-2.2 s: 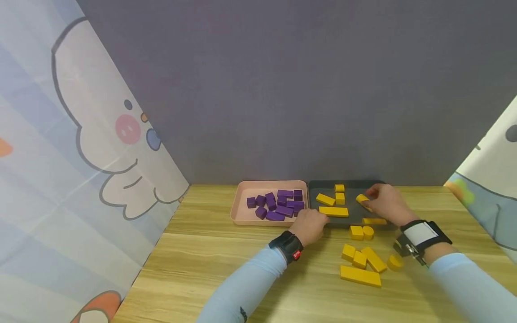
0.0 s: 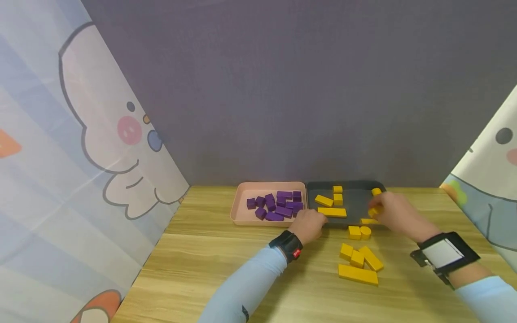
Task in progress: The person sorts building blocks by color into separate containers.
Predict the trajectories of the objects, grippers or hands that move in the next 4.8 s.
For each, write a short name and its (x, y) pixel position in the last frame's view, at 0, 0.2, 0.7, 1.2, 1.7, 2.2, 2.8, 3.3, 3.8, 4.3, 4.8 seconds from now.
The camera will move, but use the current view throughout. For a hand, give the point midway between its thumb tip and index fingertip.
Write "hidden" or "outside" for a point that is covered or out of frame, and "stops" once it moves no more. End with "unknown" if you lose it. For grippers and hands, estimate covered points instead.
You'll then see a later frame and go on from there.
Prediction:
medium yellow rectangular block: (371, 257) (371, 257) (371, 257) (371, 257) (371, 257) (371, 257) (371, 257) (369, 257) (368, 255) (366, 248) (354, 204)
right hand: (376, 218) (371, 209) (373, 206) (377, 206) (377, 205) (373, 228) (368, 263) (368, 266) (369, 262) (368, 253) (355, 208)

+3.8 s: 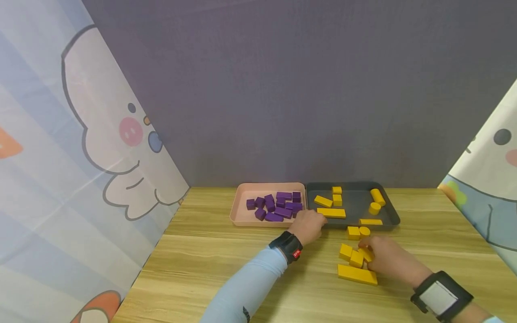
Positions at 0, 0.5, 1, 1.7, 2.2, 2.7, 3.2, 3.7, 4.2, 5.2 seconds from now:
medium yellow rectangular block: (367, 255) (365, 248) (353, 204) (353, 199) (353, 199) (354, 204) stops
long flat yellow block: (357, 275) (357, 275) (357, 275) (357, 275) (357, 275) (357, 275) (357, 275) (357, 271) (356, 276) (342, 274)
right hand: (368, 261) (367, 253) (354, 208) (356, 202) (356, 202) (355, 202) (340, 269) (338, 296) (339, 306) (342, 285)

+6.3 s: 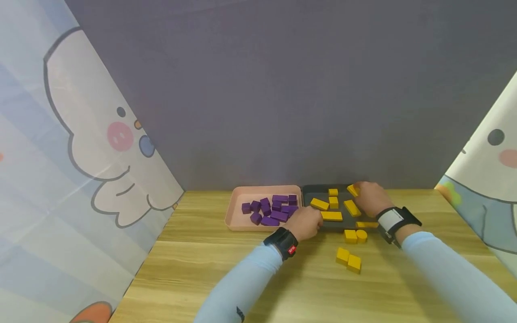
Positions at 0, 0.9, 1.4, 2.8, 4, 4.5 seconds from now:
yellow cube block: hidden hidden hidden (352, 261) (368, 224) (379, 213)
right hand: (360, 194) (360, 195) (355, 194) (345, 268) (372, 229) (383, 218)

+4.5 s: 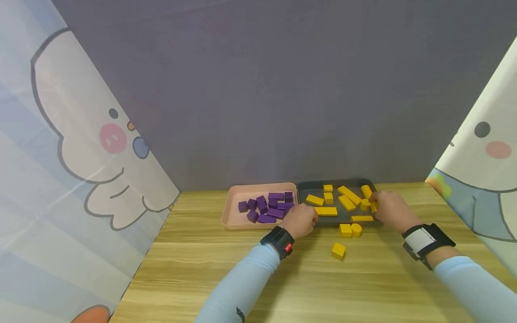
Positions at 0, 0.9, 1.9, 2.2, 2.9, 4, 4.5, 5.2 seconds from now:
yellow cube block: (338, 251) (338, 251) (338, 251) (338, 251) hidden (343, 212) (340, 201) (334, 198)
right hand: (378, 212) (381, 212) (344, 225) (327, 248) (336, 266) (342, 218) (342, 206) (340, 205)

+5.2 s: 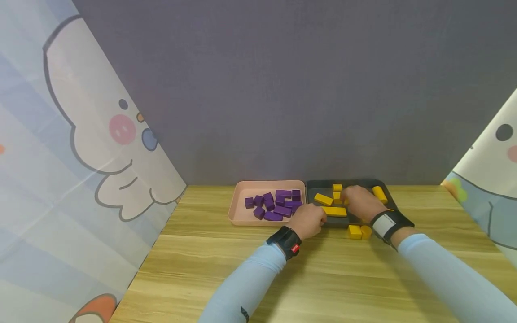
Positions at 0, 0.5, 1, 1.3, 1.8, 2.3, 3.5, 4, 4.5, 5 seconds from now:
short yellow cylinder block: (366, 231) (366, 231) (366, 231) (366, 231) hidden hidden (368, 245) (375, 205) hidden hidden
right hand: (349, 206) (350, 206) (351, 207) (355, 212) (365, 233) (363, 243) (369, 254) (374, 210) stops

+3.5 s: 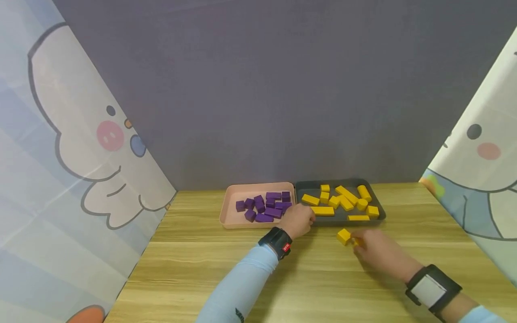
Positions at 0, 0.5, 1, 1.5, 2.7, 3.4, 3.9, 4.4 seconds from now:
short yellow cylinder block: (355, 241) (360, 203) hidden hidden hidden (361, 209) stops
right hand: (356, 249) (359, 207) (359, 207) (359, 209) (350, 211) (336, 245) (338, 254) (342, 265)

